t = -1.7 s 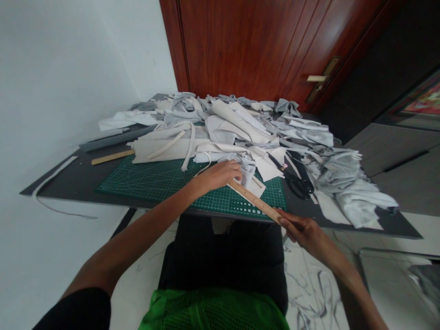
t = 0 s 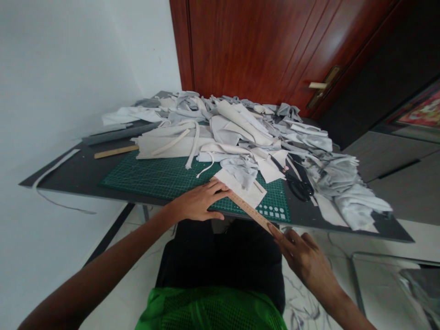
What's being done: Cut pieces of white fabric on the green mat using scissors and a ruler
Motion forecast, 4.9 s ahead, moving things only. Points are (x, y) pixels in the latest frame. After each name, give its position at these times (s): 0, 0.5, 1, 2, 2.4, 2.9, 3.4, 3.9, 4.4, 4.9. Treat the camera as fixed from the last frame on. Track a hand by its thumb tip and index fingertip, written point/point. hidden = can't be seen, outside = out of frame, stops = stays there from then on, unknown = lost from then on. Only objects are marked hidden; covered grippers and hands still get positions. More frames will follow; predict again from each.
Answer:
left hand: (223, 216)/(233, 193) (219, 217)/(233, 191) (214, 210)/(234, 194) (228, 203)/(234, 195) (220, 189)/(221, 181) (221, 187)/(221, 180) (220, 187)/(220, 185) (221, 187)/(219, 180) (221, 185)/(224, 178) (221, 185)/(225, 183)
right hand: (280, 242)/(269, 224) (285, 240)/(272, 223) (283, 241)/(272, 225) (219, 179)/(214, 178) (220, 180)/(217, 180) (222, 179)/(218, 180) (224, 182)/(220, 183) (225, 183)/(221, 184) (226, 181)/(222, 183) (228, 188)/(226, 183)

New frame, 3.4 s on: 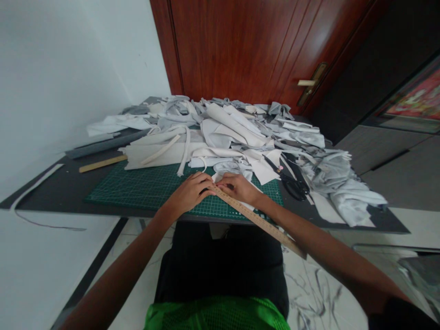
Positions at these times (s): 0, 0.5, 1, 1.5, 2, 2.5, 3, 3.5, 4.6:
long wooden ruler: (249, 214) (249, 215) (249, 215) (252, 216) (251, 217) (254, 222) (258, 205) (263, 192) (253, 204)
small white fabric piece: (236, 172) (236, 172) (236, 172) (236, 172) (236, 172) (236, 172) (236, 172) (236, 172) (238, 186)
left hand: (215, 193)/(215, 191) (216, 193)/(213, 187) (215, 191)/(218, 183) (215, 191)/(220, 188) (215, 193)/(221, 195) (216, 195)/(219, 194) (220, 186)/(223, 182) (215, 189)/(221, 190) (237, 191)/(243, 186)
right hand: (219, 188)/(215, 189) (219, 189)/(216, 190) (220, 187)/(216, 189) (223, 194)/(221, 189) (227, 193)/(222, 189) (232, 202)/(228, 199) (263, 208)/(261, 211) (256, 187)/(250, 188) (240, 197)/(233, 200)

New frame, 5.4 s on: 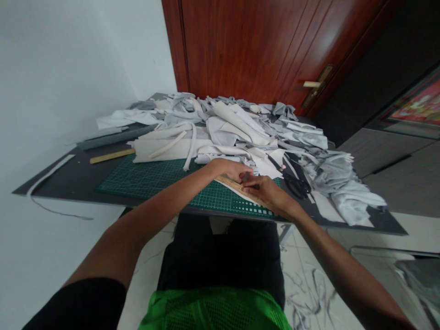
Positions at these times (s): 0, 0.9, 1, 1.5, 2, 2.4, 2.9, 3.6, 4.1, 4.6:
long wooden ruler: (256, 199) (258, 204) (256, 205) (259, 209) (256, 206) (252, 202) (252, 204) (252, 208) (252, 210) (254, 212)
left hand: (241, 187)/(250, 182) (243, 188)/(249, 182) (243, 189)/(249, 182) (241, 187)/(249, 183) (242, 185)/(249, 182) (243, 186)/(249, 182) (243, 186)/(248, 182) (243, 186)/(249, 182) (244, 186)/(249, 182) (231, 183)/(232, 187)
right hand: (242, 189)/(240, 192) (247, 194)/(241, 194) (247, 194)/(242, 194) (255, 202)/(251, 202) (250, 200)/(244, 201) (247, 197)/(240, 197) (245, 198)/(240, 199) (243, 199)/(239, 195) stops

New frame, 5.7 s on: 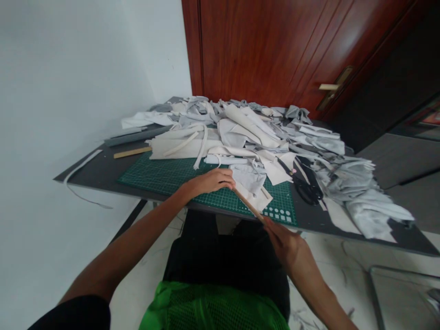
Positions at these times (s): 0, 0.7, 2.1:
long wooden ruler: (256, 213) (247, 212) (248, 215)
left hand: (233, 187)/(234, 190) (226, 197)/(235, 195) (230, 197)/(234, 195)
right hand: (270, 232)/(262, 219) (273, 246)/(259, 220) (249, 224)/(246, 208)

